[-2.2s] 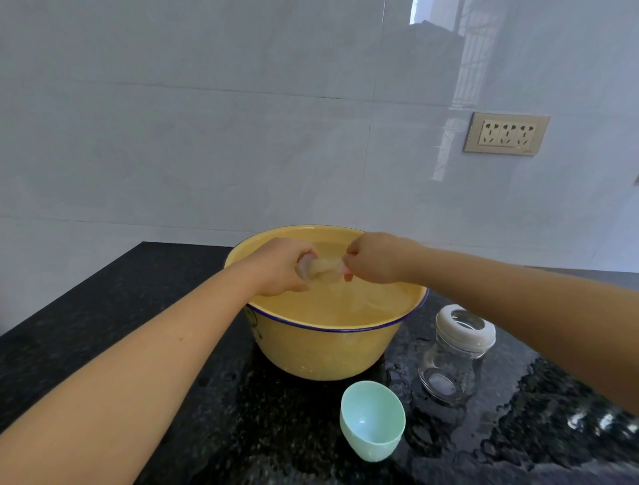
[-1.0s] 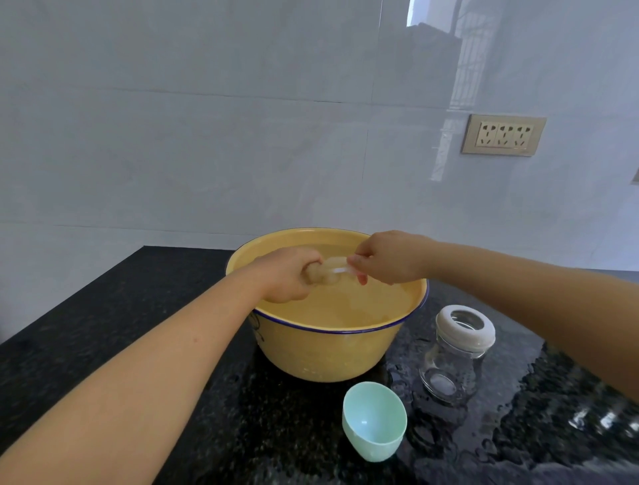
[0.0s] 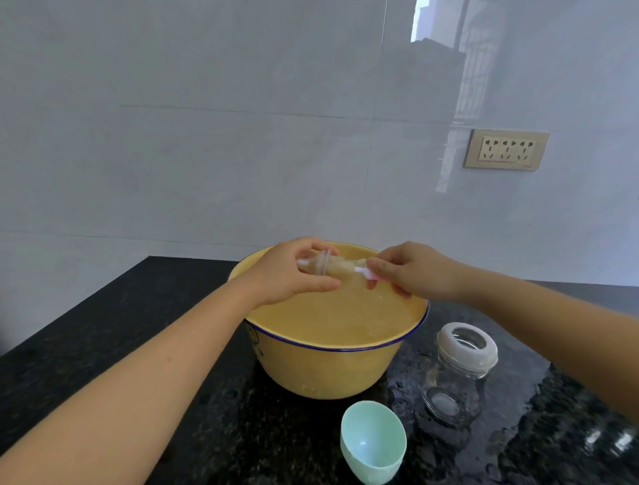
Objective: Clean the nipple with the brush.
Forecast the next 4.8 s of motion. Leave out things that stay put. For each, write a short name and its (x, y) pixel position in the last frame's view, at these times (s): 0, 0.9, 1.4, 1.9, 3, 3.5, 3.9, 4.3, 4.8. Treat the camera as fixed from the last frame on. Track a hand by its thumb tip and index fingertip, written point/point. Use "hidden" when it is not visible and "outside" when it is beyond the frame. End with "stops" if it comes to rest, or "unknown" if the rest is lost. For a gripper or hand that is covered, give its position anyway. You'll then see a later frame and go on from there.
clear silicone nipple: (318, 263) (312, 299) (309, 273) (312, 261) (320, 247) (324, 252) (334, 269) (313, 261) (320, 277)
pink-handled sponge brush: (371, 272) (381, 303) (393, 264) (372, 288) (394, 281) (378, 293) (380, 281) (352, 275) (366, 292)
left hand: (342, 282)/(341, 250) (307, 321)/(313, 288) (313, 251)/(312, 263) (316, 250)/(326, 246) (314, 238)/(321, 241) (323, 258)/(326, 250) (335, 276)/(341, 264) (319, 268)/(327, 255) (314, 268)/(319, 282)
right hand: (365, 259)/(370, 287) (365, 299)/(379, 297) (377, 249)/(362, 245) (351, 270)/(328, 232) (355, 244)/(361, 269) (341, 240)/(330, 226) (343, 239)/(327, 233) (331, 261)/(310, 222) (333, 257)/(318, 254)

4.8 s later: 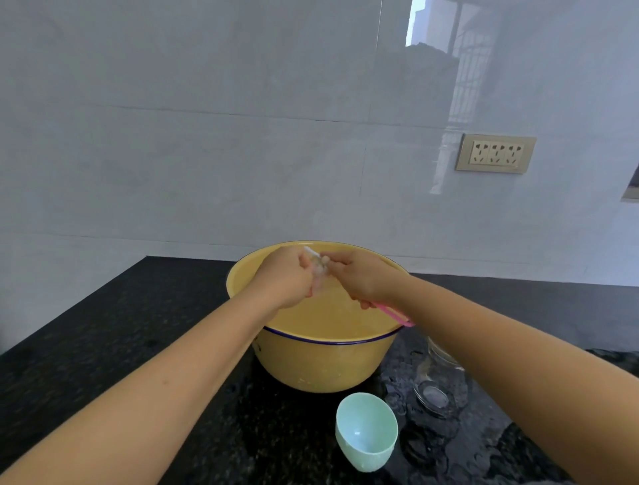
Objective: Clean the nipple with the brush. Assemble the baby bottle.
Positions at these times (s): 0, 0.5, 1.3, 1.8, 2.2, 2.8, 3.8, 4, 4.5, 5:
clear silicone nipple: (316, 275) (317, 268) (360, 257) (445, 296) (470, 320) (459, 345) (437, 355) (426, 358) (443, 353) (414, 399)
pink-handled sponge brush: (359, 288) (354, 322) stops
mint green bottle cap: (366, 431) (366, 431) (366, 431) (366, 431) (370, 436) (333, 421) (302, 429) stops
white screw ring: (441, 352) (441, 352) (441, 352) (441, 352) (441, 352) (448, 360) (420, 368) (398, 372) (371, 375) (362, 365)
clear glass baby bottle: (441, 384) (441, 384) (441, 384) (441, 384) (441, 384) (439, 413) (410, 463) stops
left hand: (310, 266)/(315, 280) (310, 257)/(310, 251) (326, 276)/(333, 276) (330, 332)/(336, 334) (372, 412)/(372, 407) (349, 443)/(351, 418) (417, 456)/(394, 351) (438, 422)/(389, 330) (391, 416)/(371, 352) (382, 394)/(358, 343)
right hand: (328, 256)/(314, 253) (331, 240)/(325, 255) (354, 247)/(375, 277) (434, 264)/(417, 281) (446, 308)/(433, 301) (422, 377)/(434, 336) (384, 384)/(397, 332) (395, 365)/(385, 339) (439, 324)/(405, 326) (404, 394)/(416, 385)

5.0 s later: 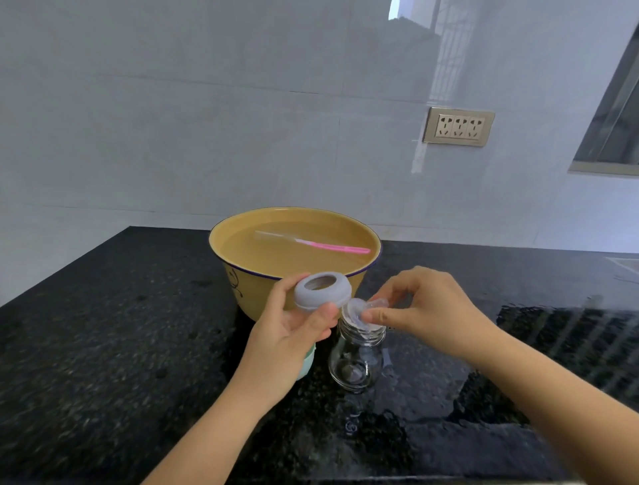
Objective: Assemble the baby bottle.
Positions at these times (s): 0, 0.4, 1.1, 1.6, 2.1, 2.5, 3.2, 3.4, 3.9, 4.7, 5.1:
clear silicone nipple: (362, 313) (364, 319) (354, 368) (357, 369) (356, 369) (356, 369) (357, 369) (356, 369) (356, 370) (358, 371) (354, 330)
white screw ring: (323, 291) (330, 298) (365, 300) (364, 313) (364, 315) (364, 315) (365, 317) (363, 318) (363, 318) (363, 315) (412, 305)
clear glass baby bottle: (356, 357) (356, 357) (358, 355) (359, 357) (359, 357) (359, 357) (358, 358) (358, 358) (358, 358) (359, 358) (374, 318)
left hand: (337, 310)/(322, 278) (347, 316)/(329, 282) (378, 343)/(356, 279) (376, 352)/(350, 288) (376, 353)/(348, 288) (376, 353)/(351, 292) (375, 352)/(351, 295) (376, 354)/(353, 295) (376, 354)/(351, 293) (376, 355)/(348, 285) (399, 351)/(376, 272)
right hand: (358, 315)/(369, 311) (351, 321)/(359, 318) (361, 320)/(352, 288) (359, 324)/(345, 305) (365, 325)/(342, 298) (363, 320)/(345, 295) (348, 322)/(350, 292) (360, 335)/(337, 301) (347, 330)/(341, 305) (337, 321)/(356, 302) (404, 280)/(389, 293)

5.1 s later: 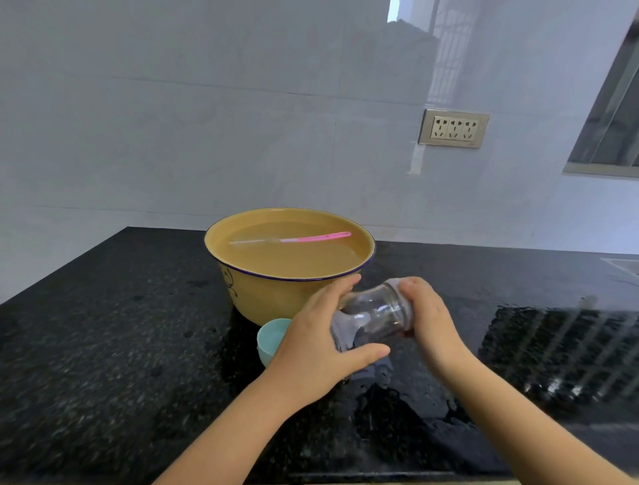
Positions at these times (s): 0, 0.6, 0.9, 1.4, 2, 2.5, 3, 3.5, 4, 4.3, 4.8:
clear silicone nipple: (345, 328) (339, 320) (346, 305) (329, 255) (326, 261) (350, 294) (338, 304) (357, 313) (360, 296) (361, 307) (357, 307)
white screw ring: (402, 303) (375, 334) (380, 326) (350, 320) (358, 328) (360, 328) (345, 315) (372, 311) (360, 301) (359, 315) (355, 319)
clear glass baby bottle: (365, 316) (350, 321) (358, 309) (350, 273) (351, 279) (360, 280) (342, 272) (330, 311) (353, 341) (352, 346) (349, 352)
left hand: (390, 349)/(367, 271) (372, 341)/(358, 285) (389, 347)/(381, 274) (372, 269)/(354, 230) (369, 258)/(350, 237) (380, 281)/(364, 236) (356, 267)/(334, 229) (354, 343)/(342, 277) (375, 343)/(346, 297) (375, 347)/(357, 293) (368, 348)/(352, 296)
right hand: (396, 280)/(382, 292) (360, 312)/(342, 333) (355, 314)/(340, 329) (351, 311)/(317, 323) (325, 364)/(309, 310) (334, 334)/(340, 343) (332, 325)/(344, 338) (366, 303)/(359, 299) (360, 284)/(356, 286) (360, 297)/(351, 301) (359, 289)/(336, 278)

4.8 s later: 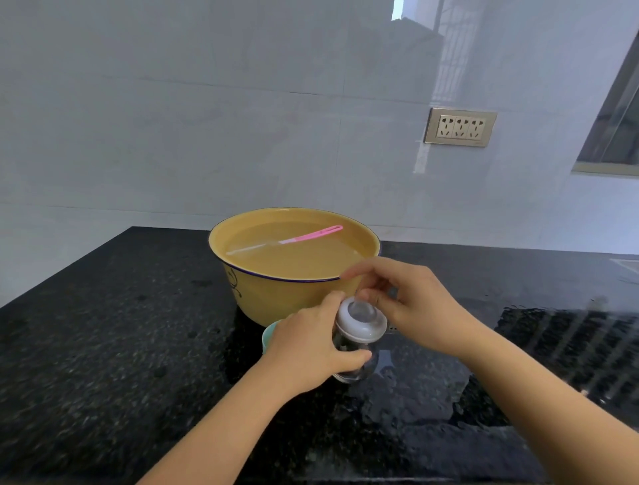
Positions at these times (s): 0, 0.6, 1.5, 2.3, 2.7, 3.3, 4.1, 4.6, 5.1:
mint green bottle cap: (271, 337) (271, 337) (313, 304) (347, 291) (359, 306) (356, 308) (327, 311) stops
white screw ring: (360, 321) (356, 319) (356, 319) (356, 319) (350, 332) hidden hidden hidden hidden
clear glass baby bottle: (354, 355) (347, 356) (347, 356) (347, 356) (349, 357) (350, 358) (321, 360) stops
left hand: (374, 350)/(357, 297) (334, 361)/(326, 301) (327, 345)/(296, 284) (371, 332)/(341, 262) (371, 345)/(338, 285) (368, 341)/(349, 287) (311, 319)/(303, 289) (278, 237)/(279, 233) (282, 252)/(282, 254)
right hand: (364, 290)/(341, 280) (358, 298)/(337, 281) (347, 277)/(338, 284) (357, 296)/(344, 258) (364, 305)/(352, 280) (359, 305)/(343, 279) (324, 234)/(316, 235) (321, 241)/(322, 249) (322, 242)/(331, 255)

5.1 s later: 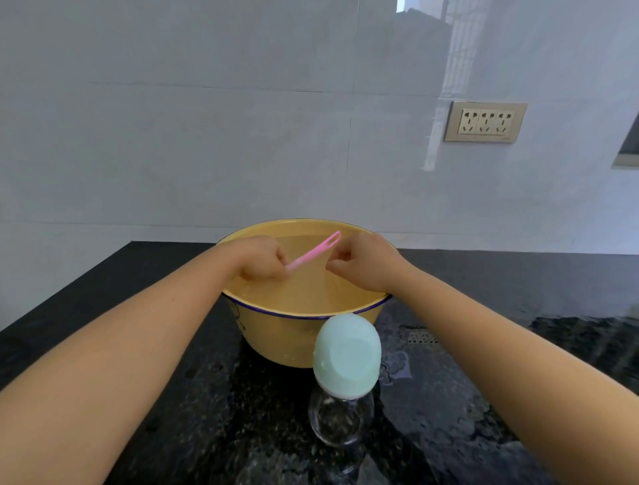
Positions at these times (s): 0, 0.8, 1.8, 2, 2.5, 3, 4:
pink-handled sponge brush: (297, 263) (307, 181) (295, 188) (304, 182) (305, 183) (311, 173) (418, 301)
left hand: (290, 272)/(290, 273) (315, 189)/(310, 185) (305, 182)/(299, 196) (313, 179)/(304, 195) (322, 180)/(309, 199) (323, 189)/(319, 193) (353, 261)/(363, 244)
right hand: (336, 261)/(346, 276) (324, 188)/(292, 224) (322, 186)/(294, 209) (315, 182)/(302, 223) (323, 177)/(328, 227) (334, 176)/(295, 223) (360, 211)/(371, 219)

